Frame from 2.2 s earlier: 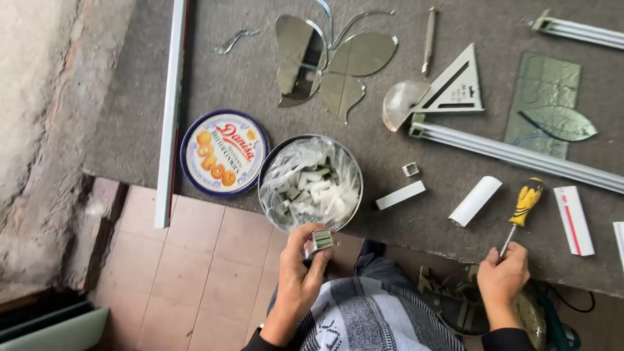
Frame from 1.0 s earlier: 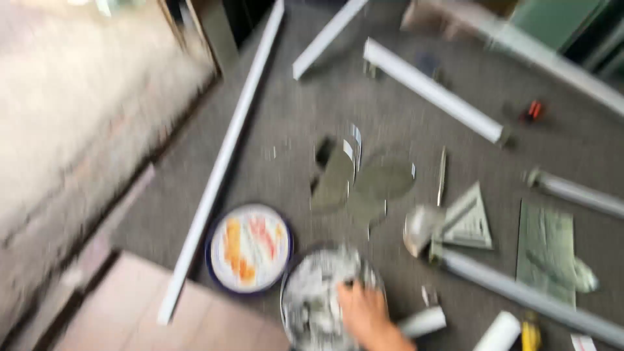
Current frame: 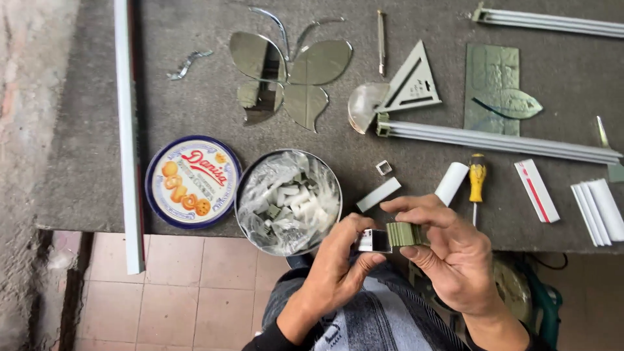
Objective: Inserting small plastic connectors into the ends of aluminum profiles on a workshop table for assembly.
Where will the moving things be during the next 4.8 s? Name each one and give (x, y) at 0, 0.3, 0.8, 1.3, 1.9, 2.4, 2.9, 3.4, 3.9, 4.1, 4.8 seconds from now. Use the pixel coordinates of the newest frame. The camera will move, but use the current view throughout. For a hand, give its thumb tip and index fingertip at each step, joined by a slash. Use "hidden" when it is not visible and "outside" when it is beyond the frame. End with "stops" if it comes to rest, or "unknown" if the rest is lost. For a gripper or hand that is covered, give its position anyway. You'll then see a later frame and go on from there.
yellow and black screwdriver: (476, 193) (476, 193) (476, 193) (476, 193) (476, 193) (501, 198) (456, 232) (496, 228) (456, 236) (518, 252) (495, 250)
short square aluminum tube: (371, 241) (391, 234) (413, 253) (416, 260) (419, 222) (412, 207) (409, 210) (404, 211) (410, 210) (405, 206) (405, 207)
green ribbed plastic connector: (405, 234) (422, 230) (441, 249) (433, 246) (433, 221) (425, 205) (419, 208) (416, 207) stops
left hand: (378, 254)/(375, 231) (409, 247)/(399, 225) (429, 267)/(415, 246) (419, 253)/(425, 244) (431, 232)/(429, 217) (430, 211)/(426, 198) (423, 216)/(417, 205) (410, 208)/(416, 190) (411, 212)/(419, 198) (409, 211)/(418, 194) (407, 215)/(413, 198)
right hand: (402, 247)/(403, 220) (421, 242)/(423, 216) (440, 260)/(441, 238) (436, 257)/(431, 238) (481, 221)/(499, 212) (499, 233)/(493, 233) (475, 277)/(463, 268) (502, 271)/(483, 264) (482, 287)/(475, 277) (495, 293)/(481, 280) (480, 286)/(469, 276)

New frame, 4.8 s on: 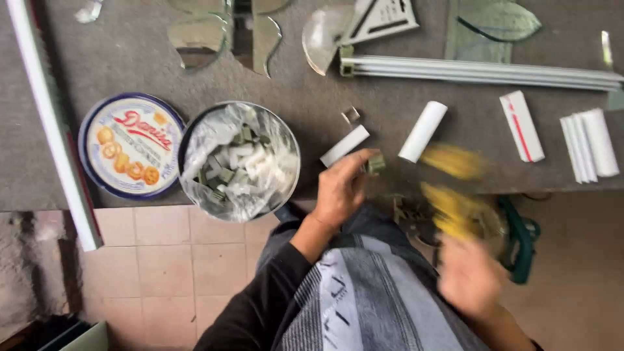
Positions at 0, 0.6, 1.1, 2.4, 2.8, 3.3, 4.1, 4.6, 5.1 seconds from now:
yellow and black screwdriver: (456, 216) (519, 217) (419, 192) (417, 203) (404, 193) (482, 138) (452, 138) stops
short square aluminum tube: (366, 167) (372, 171) (374, 164) (376, 172) (369, 164) (278, 211) (265, 242) (354, 186) (325, 204)
green ribbed plastic connector: (376, 163) (383, 169) (384, 159) hidden hidden (288, 203) hidden hidden hidden
left hand: (369, 176)/(373, 156) (393, 170)/(374, 171) (389, 170)/(390, 164) (385, 172)/(384, 166) (381, 175)/(388, 154) (311, 210)/(289, 199) (279, 244)/(279, 225) (364, 190)/(359, 169) (341, 210)/(336, 190)
right hand: (443, 249)/(434, 237) (490, 255)/(471, 247) (450, 243)/(438, 244) (442, 239)/(438, 240) (434, 238)/(429, 236) (472, 184)/(477, 166) (275, 168)/(279, 156) (385, 172)/(386, 168) (323, 90)/(335, 64)

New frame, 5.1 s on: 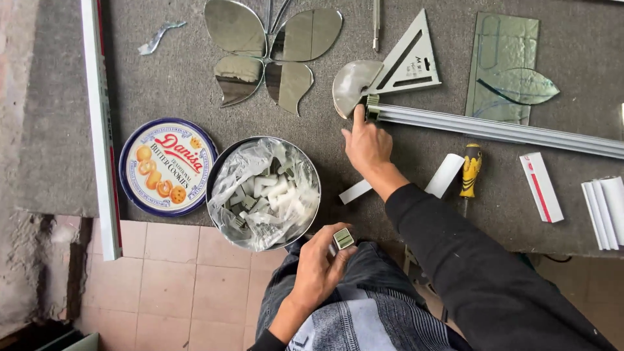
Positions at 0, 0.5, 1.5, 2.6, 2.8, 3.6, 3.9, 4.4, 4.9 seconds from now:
yellow and black screwdriver: (468, 187) (468, 187) (468, 187) (468, 187) (468, 187) (495, 204) (458, 253) (431, 260) (408, 247)
short square aluminum tube: (340, 242) (359, 227) (389, 215) (381, 218) (376, 220) (368, 221) (365, 220) stops
green ribbed plastic connector: (352, 150) (350, 142) (400, 214) (385, 219) (381, 221) (382, 221) (378, 220) (378, 221) hidden
left hand: (356, 249)/(352, 229) (372, 233)/(369, 211) (400, 222)/(399, 200) (398, 227)/(394, 199) (392, 227)/(390, 207) (378, 224)/(376, 214) stops
right hand: (346, 134)/(359, 112) (348, 151)/(350, 138) (407, 222)/(409, 206) (397, 222)/(390, 214) (391, 225)/(385, 217) (486, 241)/(473, 240) (454, 296)/(443, 278) (446, 306)/(437, 284) (433, 295)/(425, 283)

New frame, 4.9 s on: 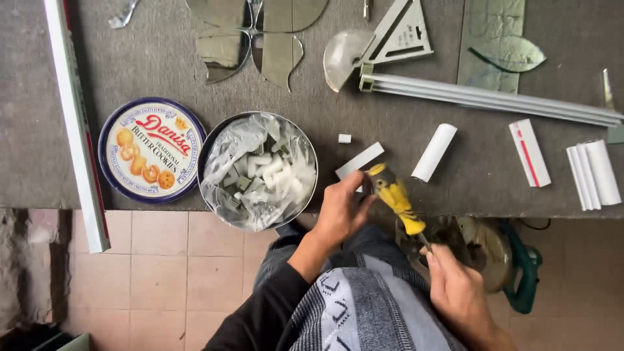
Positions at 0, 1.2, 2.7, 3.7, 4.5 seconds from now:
yellow and black screwdriver: (408, 216) (455, 213) (533, 248) (412, 209) (429, 230)
right hand: (434, 260)/(425, 250) (465, 259)/(446, 255) (477, 276)/(460, 272) (443, 263)/(438, 266) (443, 266)/(444, 267)

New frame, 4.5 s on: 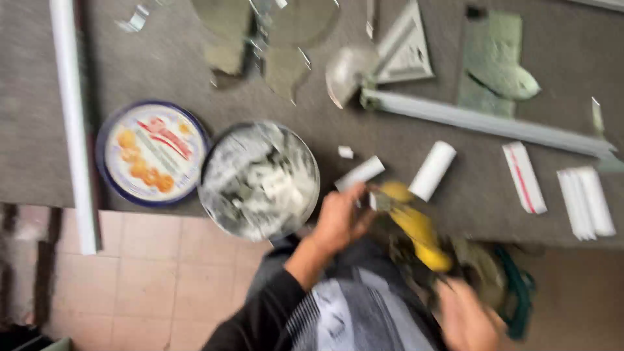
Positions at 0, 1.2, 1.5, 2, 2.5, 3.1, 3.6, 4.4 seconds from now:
yellow and black screwdriver: (427, 249) (497, 195) (490, 188) stops
short square aluminum tube: (371, 202) (387, 206) (382, 207) (411, 184) (450, 187) stops
green ribbed plastic connector: (382, 202) (359, 174) hidden hidden hidden hidden hidden hidden
long grooved aluminum profile: (490, 123) (490, 123) (490, 123) (490, 123) (509, 127) (499, 249) (487, 267) (500, 290)
green ribbed plastic connector: (369, 86) (369, 86) (369, 86) (369, 86) (366, 129) (429, 128) (381, 144) (390, 195)
left hand: (376, 209)/(369, 192) (381, 203)/(373, 192) (373, 198)/(361, 192) (394, 203)/(383, 188) (410, 139)/(353, 113) (447, 153)/(428, 128) (410, 142)/(404, 126) (418, 206)/(412, 190)
right hand: (440, 285)/(441, 286) (484, 241)/(495, 229) (458, 229)/(475, 212) (464, 162)/(471, 145) (459, 134)/(462, 110) (476, 251)/(437, 222) (436, 261)/(451, 236) (440, 280)/(425, 267)

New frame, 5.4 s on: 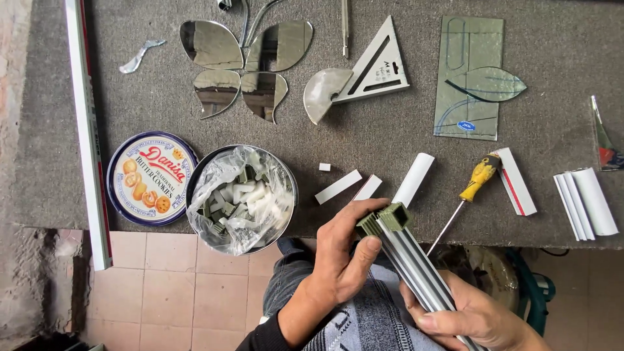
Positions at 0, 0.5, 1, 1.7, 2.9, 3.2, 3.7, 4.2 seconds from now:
short square aluminum tube: (368, 190) (368, 190) (368, 190) (368, 190) (397, 171) (409, 159) (448, 141) (414, 154)
long grooved aluminum profile: (458, 327) hidden hidden (535, 137) (548, 134) (548, 134) (548, 134) (543, 139)
green ribbed plastic connector: (370, 225) (311, 186) (272, 160) (376, 191) (421, 189) (422, 181) (413, 187) (383, 173)
left hand: (373, 242)/(379, 199) (290, 203)/(280, 188) (269, 165)/(275, 153) (380, 195)/(375, 186) (379, 196)/(369, 184) (383, 195)/(379, 180) (423, 195)/(411, 173) (392, 172)/(388, 166)

